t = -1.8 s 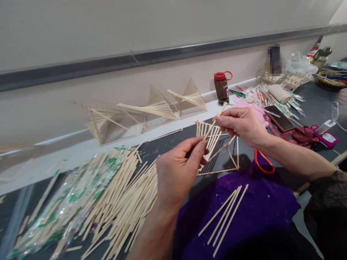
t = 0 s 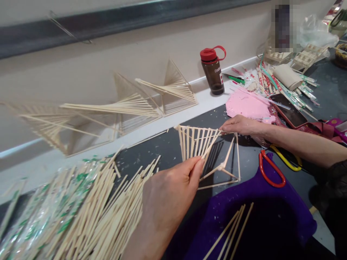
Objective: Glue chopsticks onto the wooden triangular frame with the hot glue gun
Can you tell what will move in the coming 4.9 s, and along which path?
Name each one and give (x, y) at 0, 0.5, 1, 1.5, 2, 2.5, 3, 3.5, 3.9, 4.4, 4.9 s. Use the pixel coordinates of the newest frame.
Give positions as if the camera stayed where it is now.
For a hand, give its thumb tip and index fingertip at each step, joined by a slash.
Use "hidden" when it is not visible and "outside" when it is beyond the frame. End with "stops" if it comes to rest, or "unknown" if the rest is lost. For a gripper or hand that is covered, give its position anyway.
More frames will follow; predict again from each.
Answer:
single wooden chopstick: (210, 146) (210, 146) (210, 146) (211, 146) (211, 146) (211, 147) (212, 146) (212, 146) (212, 147) (211, 157) (212, 157)
left hand: (200, 160)/(202, 165) (201, 159)/(201, 167) (202, 160)/(204, 165) (202, 161)/(203, 166) (201, 162)/(202, 165) (203, 162)/(204, 166) (202, 163)/(204, 165) (203, 162)/(205, 166) (204, 165)/(206, 160) (189, 187)/(194, 177) (190, 192)/(194, 185)

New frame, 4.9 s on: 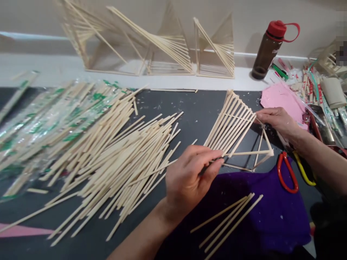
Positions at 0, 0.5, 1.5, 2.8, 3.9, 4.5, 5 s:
wooden triangular chopstick frame: (239, 134) (238, 134) (239, 134) (238, 134) (240, 135) (242, 137) (243, 141)
left hand: (217, 158)/(221, 154) (227, 159)/(231, 156) (225, 157)/(229, 158) (227, 156)/(230, 157) (227, 156)/(231, 157) (230, 158)/(230, 157) (230, 157)/(229, 156)
right hand: (255, 116)/(253, 120) (255, 117)/(253, 119) (254, 116)/(252, 118) (256, 119)/(250, 118) (270, 122)/(268, 128) (255, 166)/(255, 159) outside

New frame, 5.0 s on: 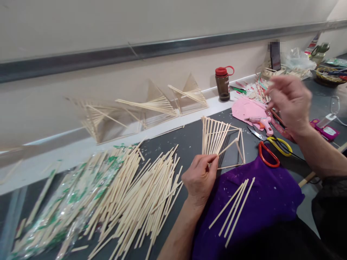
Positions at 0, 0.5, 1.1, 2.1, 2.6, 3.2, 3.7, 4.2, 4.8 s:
wooden triangular chopstick frame: (222, 143) (222, 142) (221, 142) (220, 141) (221, 141) (213, 140) (207, 144) stops
single wooden chopstick: (223, 141) (223, 140) (223, 140) (223, 139) (223, 140) (215, 133) (208, 135) stops
left hand: (217, 157)/(216, 157) (216, 157)/(216, 157) (216, 157)/(216, 156) (217, 156)/(217, 154) (203, 152)/(200, 146) (208, 149)/(208, 147) (216, 146)/(214, 145) (213, 143)/(215, 143) (212, 143)/(213, 143)
right hand: (269, 95)/(269, 87) (247, 111)/(242, 107) (231, 125)/(231, 128) (248, 146)/(244, 141) (244, 157)/(243, 160) (240, 137)/(239, 139) (233, 132)/(232, 134) (237, 133)/(235, 130) (226, 160)/(227, 158)

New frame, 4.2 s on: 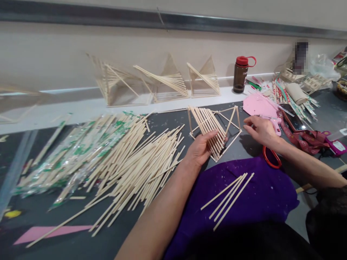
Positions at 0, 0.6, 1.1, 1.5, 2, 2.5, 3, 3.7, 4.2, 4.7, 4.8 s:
left hand: (220, 131)/(222, 131) (219, 130)/(220, 131) (219, 130)/(220, 129) (220, 130)/(221, 128) (222, 130)/(221, 130) (222, 132)/(220, 129) (221, 131)/(222, 126) (217, 129)/(221, 125) (218, 127)/(222, 123) (216, 124)/(221, 121) (215, 123)/(221, 121)
right hand: (245, 127)/(243, 124) (228, 151)/(229, 150) (294, 145)/(280, 146) (239, 142)/(240, 146) (226, 136)/(228, 137) (225, 134)/(229, 137) (226, 133)/(229, 136) (226, 133)/(230, 137) (227, 131)/(229, 135) stops

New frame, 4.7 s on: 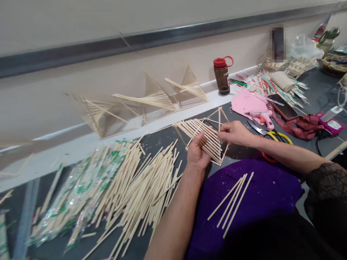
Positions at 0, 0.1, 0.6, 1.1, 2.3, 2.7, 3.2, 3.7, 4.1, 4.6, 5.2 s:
pink hot glue gun: (264, 116) (264, 116) (264, 116) (264, 116) (263, 123) (252, 133) (248, 137) (248, 136) (246, 137) (246, 138) (258, 124)
right hand: (218, 135)/(223, 139) (218, 135)/(223, 139) (228, 130)/(230, 135) (272, 115)/(274, 119) (267, 132)/(260, 128) (253, 147)/(250, 142) (251, 153)/(247, 150) (251, 149)/(247, 145) (250, 149)/(246, 145) (248, 151)/(247, 146) (260, 133)/(255, 135)

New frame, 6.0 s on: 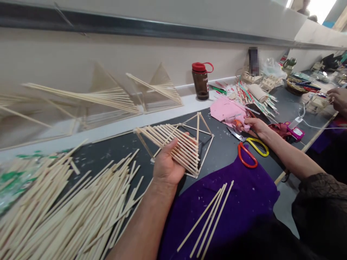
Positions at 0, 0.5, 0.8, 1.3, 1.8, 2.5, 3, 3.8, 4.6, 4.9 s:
right hand: (243, 122)/(243, 119) (243, 124)/(243, 123) (224, 139)/(223, 139) (191, 141)/(198, 141) (192, 142)/(196, 140) (194, 144)/(196, 141) (193, 144)/(195, 140) (193, 142)/(198, 143) (195, 144)/(198, 146) (195, 145)/(198, 146)

